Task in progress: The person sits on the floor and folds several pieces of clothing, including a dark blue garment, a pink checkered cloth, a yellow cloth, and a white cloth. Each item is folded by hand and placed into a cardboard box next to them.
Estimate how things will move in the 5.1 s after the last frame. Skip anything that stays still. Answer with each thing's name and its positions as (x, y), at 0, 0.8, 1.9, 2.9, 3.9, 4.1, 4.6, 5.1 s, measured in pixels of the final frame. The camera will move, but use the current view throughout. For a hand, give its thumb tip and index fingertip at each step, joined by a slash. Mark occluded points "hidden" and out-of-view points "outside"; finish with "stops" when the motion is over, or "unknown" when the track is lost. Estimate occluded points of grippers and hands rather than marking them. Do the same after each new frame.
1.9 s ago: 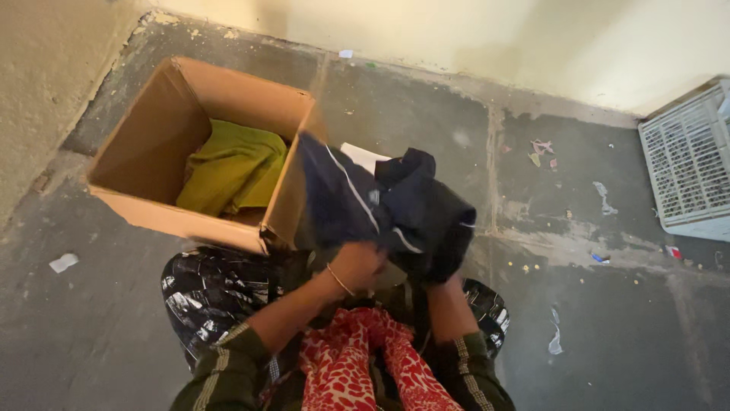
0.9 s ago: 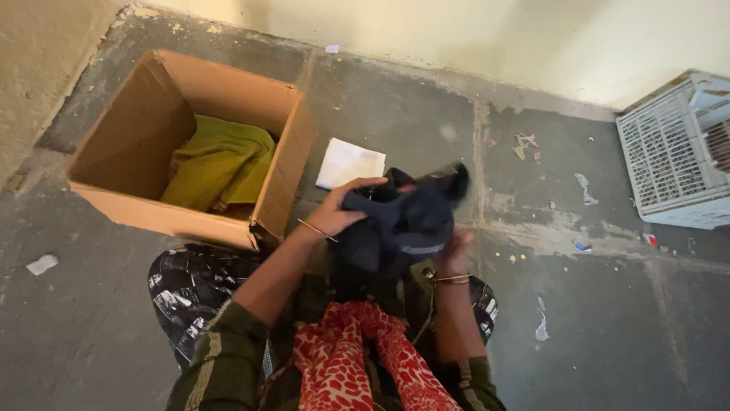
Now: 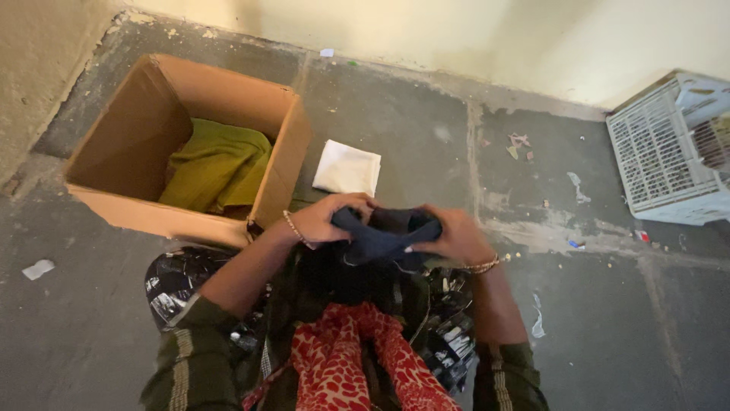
navy garment with white piping: (386, 237) (349, 238) (381, 214) (370, 241) (384, 230) (385, 247) (352, 255) (373, 256)
left hand: (353, 241)/(362, 226) (320, 198)/(311, 179) (398, 243)/(395, 232) (386, 188)/(392, 183) (373, 243)/(377, 195) (379, 248)/(382, 219) (346, 263)/(333, 233) (375, 292)/(384, 254)
right hand: (410, 251)/(418, 211) (411, 289)/(377, 258) (397, 226)/(412, 180) (397, 250)/(394, 191) (397, 243)/(415, 203) (397, 249)/(413, 217) (582, 332)/(609, 325) (357, 301)/(370, 253)

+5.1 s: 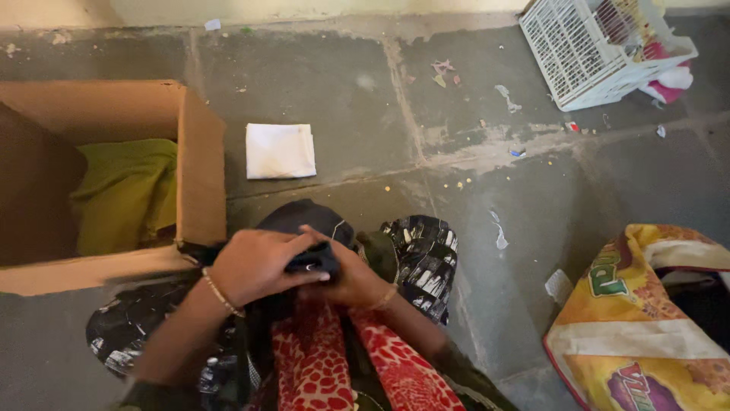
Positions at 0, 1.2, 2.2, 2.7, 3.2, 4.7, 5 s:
navy garment with white piping: (306, 242) (327, 188) (318, 203) (314, 209) (316, 199) (329, 157) (329, 157)
dark navy long-sleeved garment: hidden hidden hidden (577, 146) (577, 146) (411, 141) (408, 132)
left hand: (316, 278)/(315, 236) (248, 256)/(269, 231) (265, 216)/(250, 203) (250, 215)/(236, 206) (273, 187)/(270, 171) (319, 217)/(301, 192) (310, 225)/(302, 205)
right hand: (306, 292)/(305, 239) (427, 192)/(410, 182) (336, 158)/(336, 157) (376, 208)/(377, 202) (326, 209)/(325, 200) (390, 160)/(418, 145) (424, 163)/(442, 169)

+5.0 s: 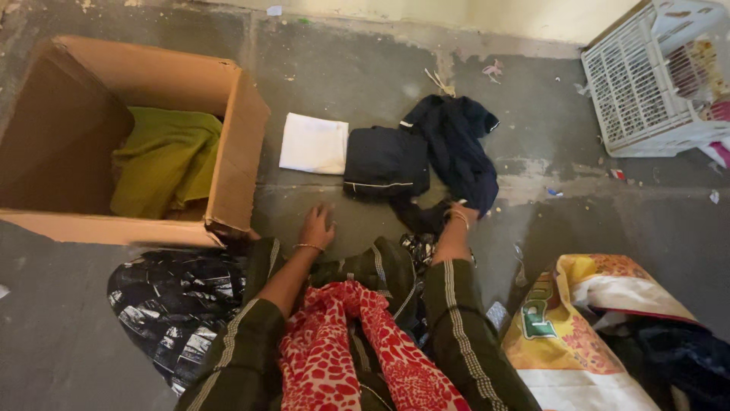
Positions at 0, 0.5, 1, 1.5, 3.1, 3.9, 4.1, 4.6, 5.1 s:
navy garment with white piping: (386, 163) (386, 163) (385, 160) (385, 159) hidden (375, 161) (375, 161) (373, 157) (369, 155)
dark navy long-sleeved garment: (456, 154) (465, 189) (374, 129) (77, 97) (33, 142) stops
dark blue plaid shirt: hidden hidden hidden hidden (391, 135) (370, 63) (297, 83) (141, 127) (162, 153)
left hand: (336, 223)/(333, 201) (421, 222)/(402, 158) (347, 121)/(339, 81) (123, 123)/(109, 88) (321, 242)/(326, 230) (325, 71)/(293, 24) (118, 2)/outside (113, 106)/(92, 59) (222, 195)/(204, 192)
right hand: (466, 189)/(481, 199) (479, 220)/(481, 183) (490, 205)/(481, 192) (374, 201)/(382, 183) (385, 170)/(414, 157) (406, 127)/(423, 68) (461, 126)/(476, 100) (395, 194)/(414, 172) (375, 184)/(403, 155)

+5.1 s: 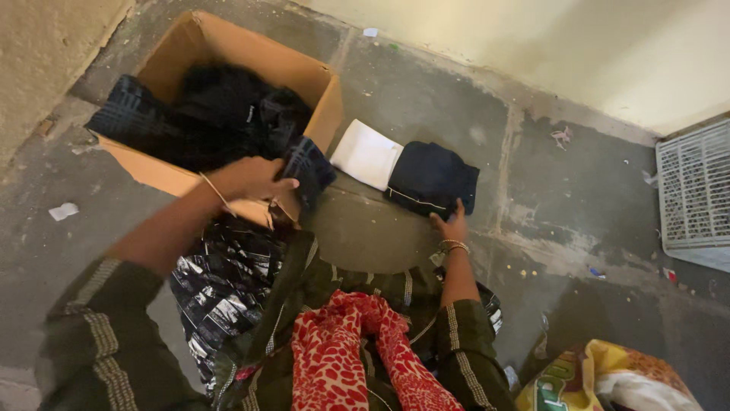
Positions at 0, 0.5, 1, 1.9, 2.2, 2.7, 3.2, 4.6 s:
dark blue plaid shirt: (251, 131) (240, 133) (244, 134) (284, 137) stops
left hand: (294, 182)/(277, 175) (218, 99)/(219, 87) (119, 96)/(115, 88) (347, 260)/(347, 254) (324, 251)/(320, 249) (331, 269)/(327, 264) (394, 277)/(395, 274) (360, 270)/(354, 262)
right hand: (427, 209)/(461, 188) (455, 191)/(478, 181) (450, 207)/(474, 193) (436, 232)/(440, 230) (408, 261)/(415, 257) (402, 265)/(411, 250) stops

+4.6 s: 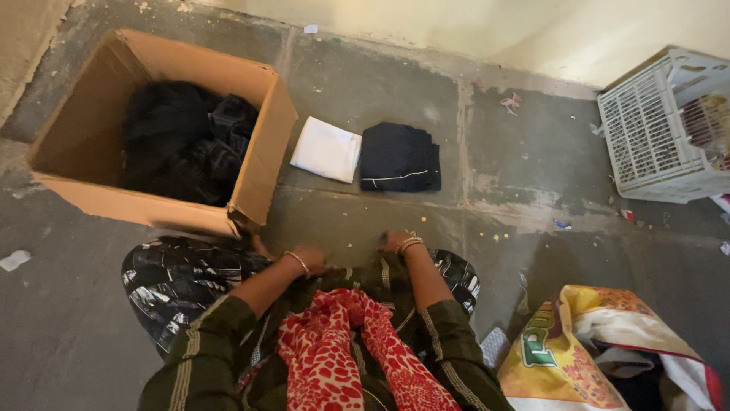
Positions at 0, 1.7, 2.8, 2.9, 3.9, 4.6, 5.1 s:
green plaid shirt: hidden hidden (697, 259) (654, 197) hidden (155, 121) (155, 119)
left hand: (334, 267)/(328, 261) (342, 224)/(342, 199) (411, 250)/(419, 215) (433, 242)/(441, 190) unknown
right hand: (375, 252)/(385, 236) outside (672, 183)/outside (620, 156)/(668, 131) (439, 180)/(434, 172) (426, 203)/(424, 197) (430, 203)/(429, 197)

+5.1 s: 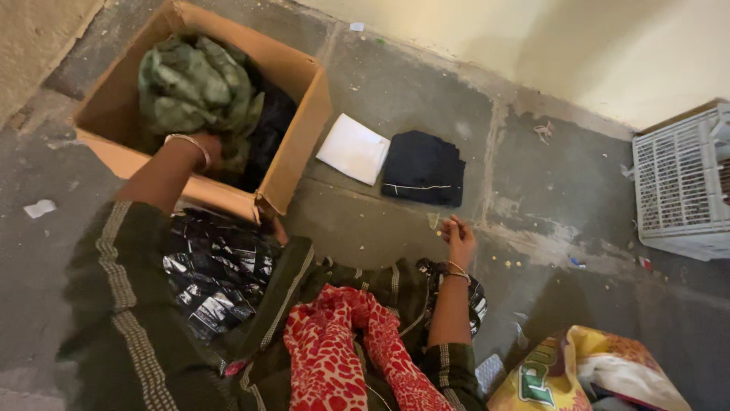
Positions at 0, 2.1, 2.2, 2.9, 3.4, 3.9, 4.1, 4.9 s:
light blue T-shirt: hidden hidden (221, 90) (191, 111) (193, 103) (217, 86) (304, 92) (400, 211)
right hand: (453, 218)/(453, 212) (436, 215)/(436, 208) (436, 214)/(436, 207) (421, 322)/(419, 315) (438, 282)/(441, 271) (380, 256)/(384, 241) (375, 220)/(371, 198) (462, 195)/(463, 191)

